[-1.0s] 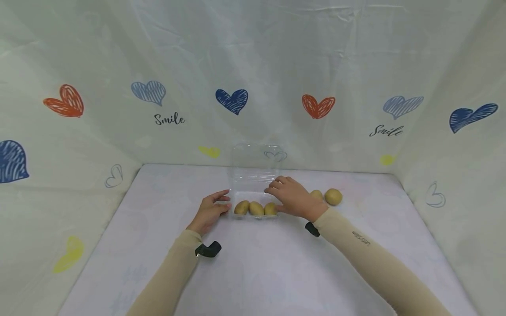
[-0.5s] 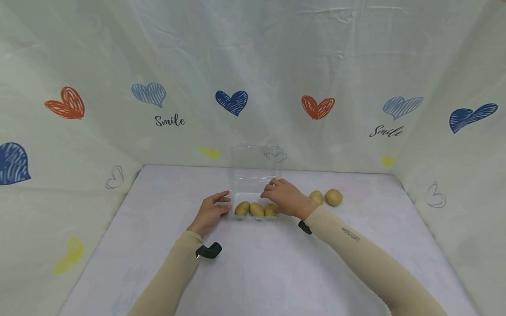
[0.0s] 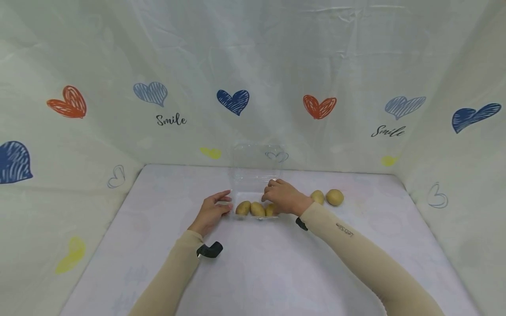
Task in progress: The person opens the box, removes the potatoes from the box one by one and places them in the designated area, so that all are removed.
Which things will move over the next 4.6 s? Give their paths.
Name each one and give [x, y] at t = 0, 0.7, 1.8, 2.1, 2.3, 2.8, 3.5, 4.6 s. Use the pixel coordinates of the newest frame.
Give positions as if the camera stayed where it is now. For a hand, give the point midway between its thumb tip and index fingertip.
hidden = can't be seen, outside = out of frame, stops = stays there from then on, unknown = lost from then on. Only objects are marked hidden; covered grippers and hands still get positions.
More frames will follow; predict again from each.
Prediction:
small yellow potato: [271, 210] [272, 210] [272, 201] [283, 194] [295, 192] [320, 197] [325, 214] [321, 214]
right hand: [268, 210] [269, 212] [270, 203] [281, 198] [292, 196] [321, 200] [324, 218] [321, 216]

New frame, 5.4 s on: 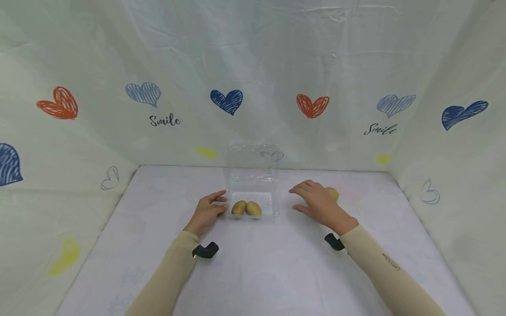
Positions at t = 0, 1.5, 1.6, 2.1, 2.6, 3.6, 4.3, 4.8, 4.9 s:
oval yellow potato: [253, 209] [253, 209] [253, 208] [252, 208] [256, 204] [290, 194] [325, 203] [335, 212] [335, 212]
right hand: [290, 202] [252, 210] [250, 210] [249, 210] [254, 204] [290, 197] [325, 206] [336, 213] [336, 214]

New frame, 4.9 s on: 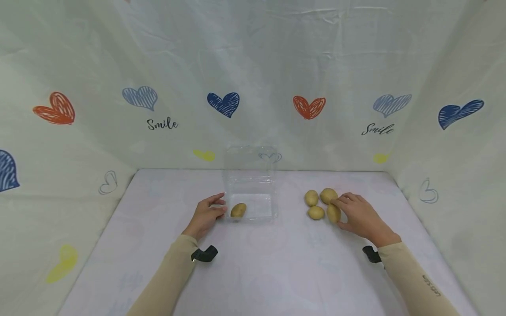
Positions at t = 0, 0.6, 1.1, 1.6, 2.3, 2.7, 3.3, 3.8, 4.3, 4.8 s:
brownish yellow potato: [238, 211] [238, 211] [238, 211] [238, 211] [238, 211] [238, 211] [237, 211] [237, 212] [245, 208] [262, 202]
right hand: [335, 215] [335, 216] [335, 215] [317, 204] [263, 201] [247, 206] [236, 212] [233, 214] [242, 207] [262, 204]

